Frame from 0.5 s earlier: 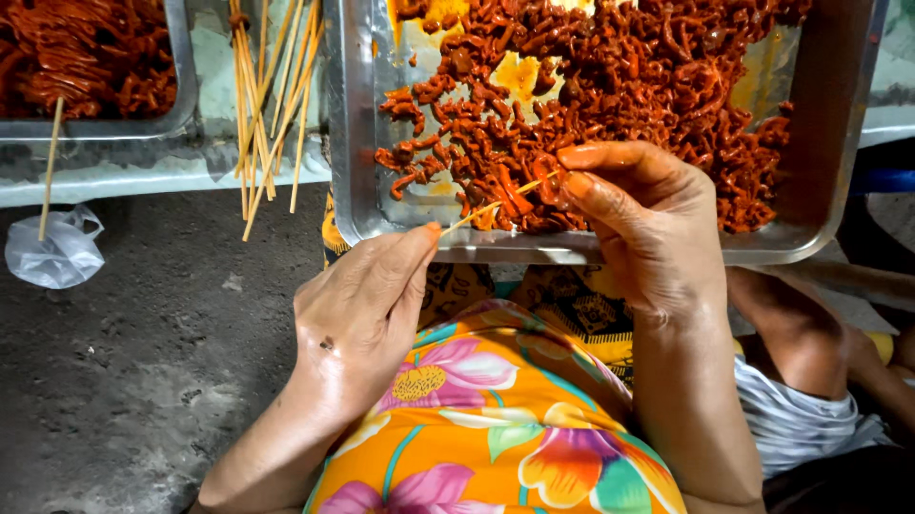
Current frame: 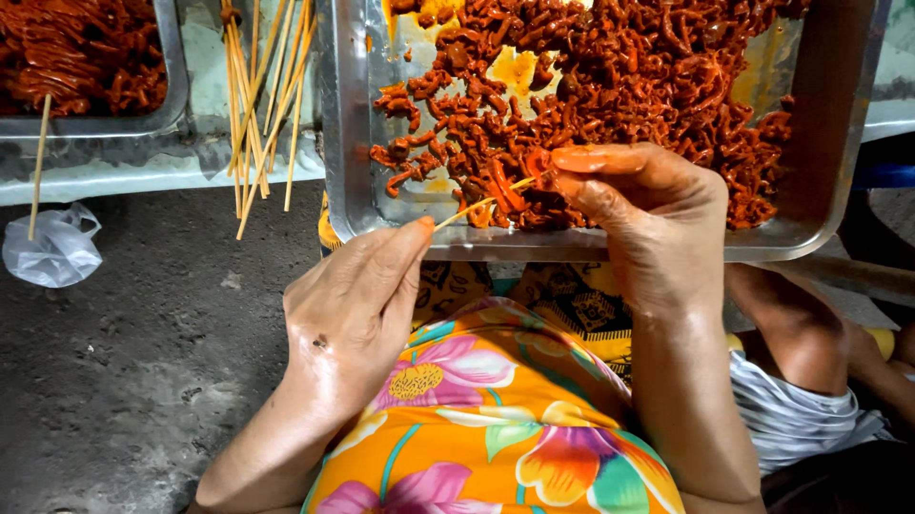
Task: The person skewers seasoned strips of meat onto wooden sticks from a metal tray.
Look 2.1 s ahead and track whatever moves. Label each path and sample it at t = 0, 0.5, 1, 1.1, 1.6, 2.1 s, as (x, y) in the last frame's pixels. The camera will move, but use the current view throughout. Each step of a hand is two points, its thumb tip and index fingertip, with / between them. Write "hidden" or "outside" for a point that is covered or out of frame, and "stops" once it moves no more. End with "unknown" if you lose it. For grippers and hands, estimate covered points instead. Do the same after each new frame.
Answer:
wooden skewer with meat: (489, 200) (487, 201) (494, 183) (495, 181) (497, 189) (486, 179)
red seasoned meat strip: (538, 168) (499, 191) (479, 194) (479, 192) (477, 198) (472, 205)
left hand: (423, 253)/(422, 224) (421, 267)/(428, 231) (434, 234)/(430, 214) (434, 231)/(430, 214) (432, 235)/(428, 221) (420, 233)/(422, 215)
right hand: (572, 184)/(579, 157) (535, 203)/(536, 170) (615, 182)/(617, 149) (629, 179)/(632, 154) (621, 196)/(620, 169) (637, 198)/(639, 175)

